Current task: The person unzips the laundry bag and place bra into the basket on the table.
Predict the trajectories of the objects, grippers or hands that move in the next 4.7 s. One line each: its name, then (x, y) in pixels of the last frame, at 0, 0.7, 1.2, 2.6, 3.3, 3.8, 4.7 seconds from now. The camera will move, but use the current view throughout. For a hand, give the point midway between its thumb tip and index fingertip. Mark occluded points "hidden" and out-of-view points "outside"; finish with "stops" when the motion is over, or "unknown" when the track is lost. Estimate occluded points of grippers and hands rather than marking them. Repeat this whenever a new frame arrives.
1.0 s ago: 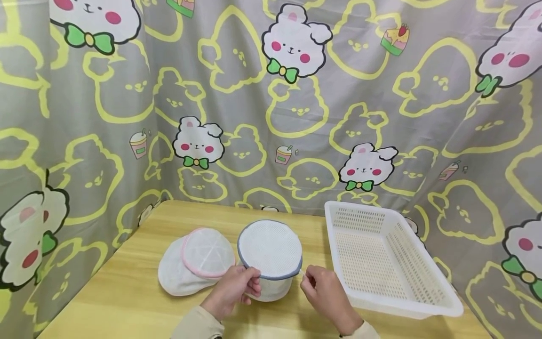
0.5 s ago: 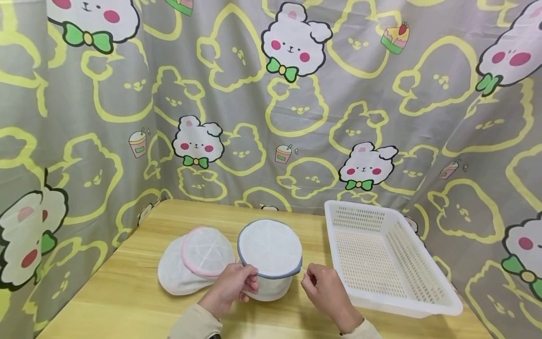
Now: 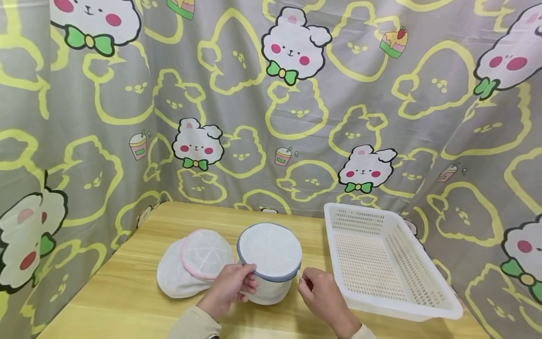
left hand: (257, 275) (278, 285) (275, 286) (275, 287) (287, 288) (280, 290) (246, 276)
right hand: (306, 288) (292, 296) (295, 295) (300, 283) (263, 273) (269, 278) (294, 276)

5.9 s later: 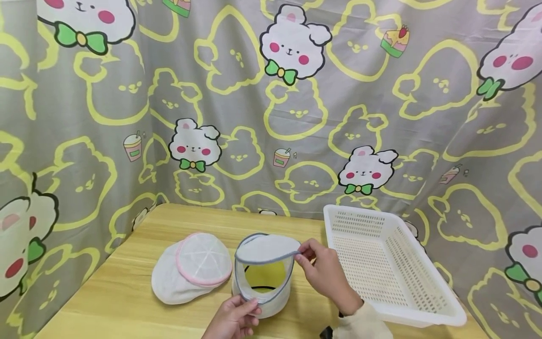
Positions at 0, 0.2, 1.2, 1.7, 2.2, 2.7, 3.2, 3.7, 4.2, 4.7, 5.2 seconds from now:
left hand: (257, 303) (259, 306) (262, 310) (262, 311) (264, 312) (265, 314) (260, 314) (253, 315) (254, 315) (253, 314) (254, 309)
right hand: (297, 258) (300, 247) (314, 222) (290, 233) (263, 264) (257, 295) (258, 299) (253, 305) (255, 316) (258, 313) (256, 304)

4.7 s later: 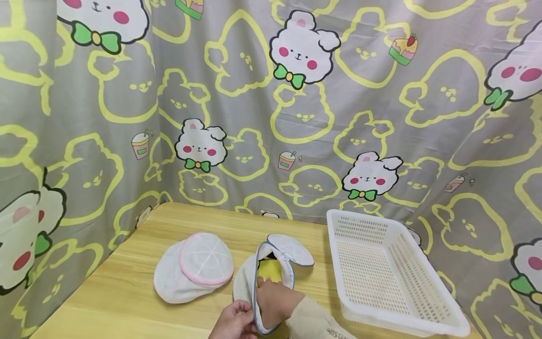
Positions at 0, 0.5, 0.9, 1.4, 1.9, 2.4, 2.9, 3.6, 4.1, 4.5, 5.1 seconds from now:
yellow bra with black straps: (269, 273) (268, 270) (266, 269) (262, 271) (260, 273) (259, 274) (259, 277) (262, 278) (263, 277) (264, 276) (270, 275)
left hand: (256, 315) (257, 310) (254, 305) (249, 298) (252, 299) (255, 301) (253, 300) (253, 304) stops
right hand: (260, 315) (258, 306) (256, 297) (260, 288) (261, 285) (263, 280) (263, 279) (266, 275) (267, 271) (268, 269) (273, 263)

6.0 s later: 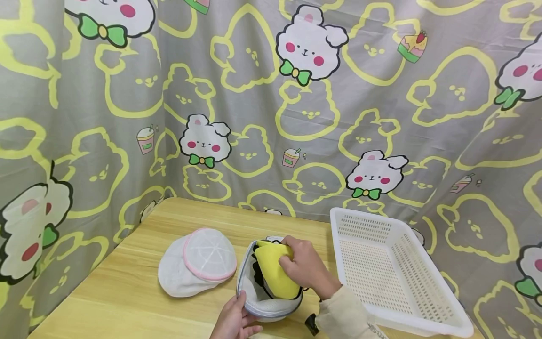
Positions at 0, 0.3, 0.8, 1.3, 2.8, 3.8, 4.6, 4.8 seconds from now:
yellow bra with black straps: (277, 269) (279, 268) (282, 259) (288, 251) (314, 234) (339, 229) (363, 231) (369, 232)
right hand: (283, 256) (286, 255) (293, 246) (299, 240) (329, 226) (356, 219) (382, 222) (389, 223)

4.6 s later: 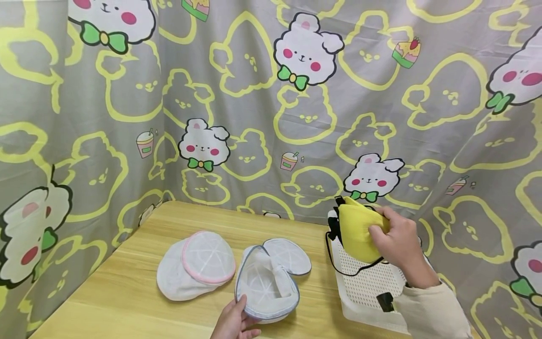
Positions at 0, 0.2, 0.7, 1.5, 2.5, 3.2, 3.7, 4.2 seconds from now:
yellow bra with black straps: (360, 232) (366, 233) (377, 235) (379, 244) (378, 257) (372, 265) (368, 267) (365, 270)
right hand: (378, 223) (385, 224) (396, 226) (396, 236) (391, 254) (384, 264) (381, 270) (379, 277)

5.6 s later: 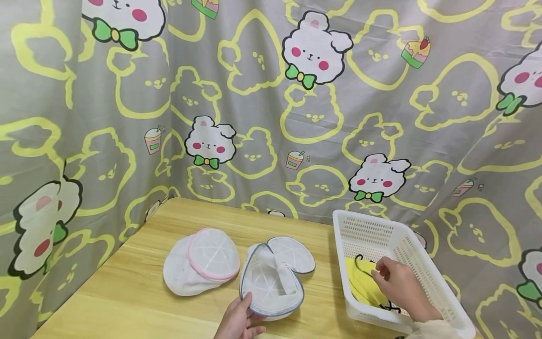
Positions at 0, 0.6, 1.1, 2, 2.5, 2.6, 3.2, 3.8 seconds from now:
white mesh laundry bag with blue trim: (272, 282) (272, 281) (272, 280) (272, 278) (273, 277) (273, 277) (273, 277) (279, 269)
left hand: (253, 296) (253, 296) (255, 293) (254, 293) (235, 284) (225, 277) (210, 271) (212, 265)
right hand: (378, 276) (366, 274) (342, 268) (291, 278) (273, 290) (269, 294) (245, 320) (250, 315)

